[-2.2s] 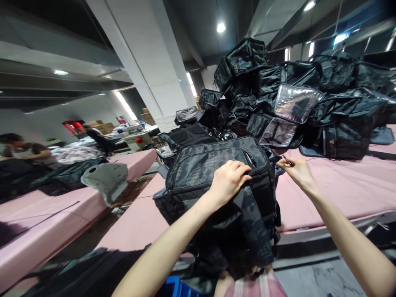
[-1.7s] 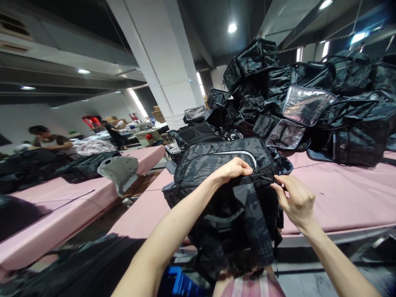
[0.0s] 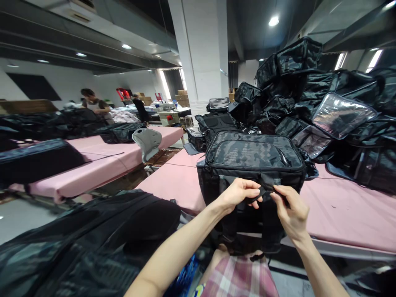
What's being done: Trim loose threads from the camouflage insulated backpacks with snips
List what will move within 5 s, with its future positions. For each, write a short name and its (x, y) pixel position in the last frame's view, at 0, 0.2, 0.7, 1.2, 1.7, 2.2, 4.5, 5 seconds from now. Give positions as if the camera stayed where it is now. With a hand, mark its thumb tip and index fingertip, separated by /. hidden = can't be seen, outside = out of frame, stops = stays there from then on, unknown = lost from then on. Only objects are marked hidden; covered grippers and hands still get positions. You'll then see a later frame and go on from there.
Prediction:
camouflage insulated backpack: (252, 186) (251, 188) (251, 186) (253, 183) (246, 183) (244, 182) (250, 181) (260, 196)
black thread snips: (270, 190) (274, 192) (276, 190) (287, 185) (243, 192) (237, 190) hidden hidden
left hand: (264, 194)/(264, 196) (262, 195)/(262, 197) (260, 191)/(258, 189) (238, 212)/(234, 209) (234, 197)/(238, 194) (236, 194)/(229, 197) (199, 157)/(202, 160) (196, 189)/(198, 188)
right hand: (277, 195)/(275, 190) (277, 197)/(277, 192) (279, 198)/(278, 191) (289, 191)/(290, 184) (249, 194)/(246, 188) (244, 191)/(240, 187) unknown

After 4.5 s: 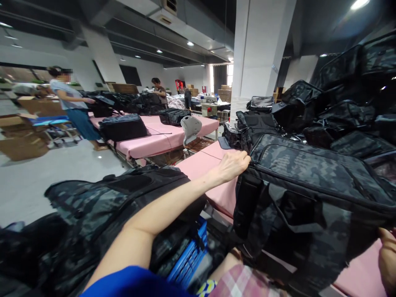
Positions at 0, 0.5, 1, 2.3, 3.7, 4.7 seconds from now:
camouflage insulated backpack: (309, 210) (308, 229) (309, 212) (290, 242) (288, 251) (286, 246)
black thread snips: hidden hidden (388, 276) outside outside outside
left hand: (247, 159)/(248, 163) (231, 190)/(232, 189) (234, 187)/(236, 191) outside/(236, 293) outside outside

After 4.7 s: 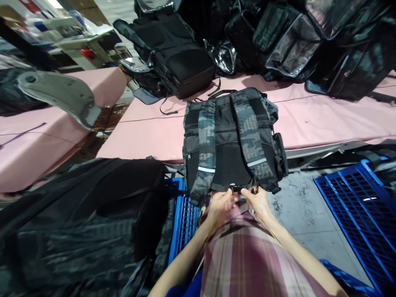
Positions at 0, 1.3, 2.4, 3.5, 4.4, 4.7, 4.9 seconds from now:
camouflage insulated backpack: (232, 147) (232, 152) (243, 152) stops
black thread snips: (254, 189) (278, 166) (280, 134) (279, 130) (244, 130) (235, 128) (242, 128)
left hand: (235, 189)/(237, 192) outside (269, 123)/(265, 127) (274, 126)/(269, 130) (228, 125)/(226, 128) (229, 125)/(227, 130) (231, 123)/(228, 128)
right hand: (241, 190)/(248, 197) (278, 167)/(279, 160) (286, 137)/(285, 134) (287, 131)/(284, 130) (252, 131)/(252, 127) (240, 129)/(240, 126) (247, 127)/(248, 125)

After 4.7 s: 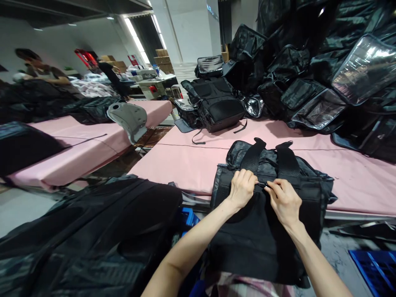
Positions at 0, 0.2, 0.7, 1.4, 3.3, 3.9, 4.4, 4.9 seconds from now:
camouflage insulated backpack: (269, 213) (270, 213) (269, 213) (269, 213) (259, 204) (260, 209) (261, 206) (268, 209)
black thread snips: (263, 184) (271, 185) (270, 185) (274, 186) (310, 224) (315, 218) (328, 225) (313, 217)
left hand: (257, 180)/(255, 182) (261, 179)/(256, 181) (264, 178)/(261, 179) (219, 158)/(220, 161) (220, 162)/(223, 168) (216, 190)/(217, 190) (304, 215)/(300, 213) (302, 210)/(298, 213)
right hand: (269, 187)/(268, 183) (277, 187)/(277, 183) (275, 186)/(277, 183) (280, 185)/(280, 183) (304, 223)/(308, 222) (307, 215)/(309, 214) (327, 230)/(329, 225) (321, 226)/(319, 220)

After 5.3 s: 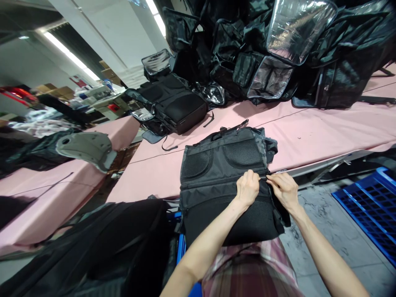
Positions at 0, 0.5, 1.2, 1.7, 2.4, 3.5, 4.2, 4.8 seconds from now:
camouflage insulated backpack: (229, 186) (229, 187) (231, 188) (229, 185) (199, 225) (235, 209) (236, 211) (233, 209)
black thread snips: (264, 177) (264, 178) (275, 179) (267, 177) (252, 134) (280, 128) (240, 180) (219, 185)
left hand: (258, 177)/(256, 181) (256, 176)/(257, 179) (180, 189)/(182, 194) unknown
right hand: (269, 181)/(267, 179) (267, 181)/(265, 178) (274, 183)/(273, 180) (267, 179)/(271, 177) (237, 134)/(243, 143) (265, 134)/(276, 123) (246, 182)/(248, 179) (224, 186)/(224, 184)

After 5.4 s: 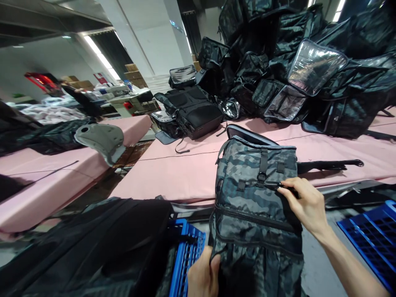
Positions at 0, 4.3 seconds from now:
black thread snips: (273, 185) (280, 171)
camouflage backpack with black panel: (193, 112) (218, 131)
left hand: (216, 256)/(216, 263) (199, 141)/(199, 142)
right hand: (283, 189)/(284, 186) (273, 167)/(273, 171)

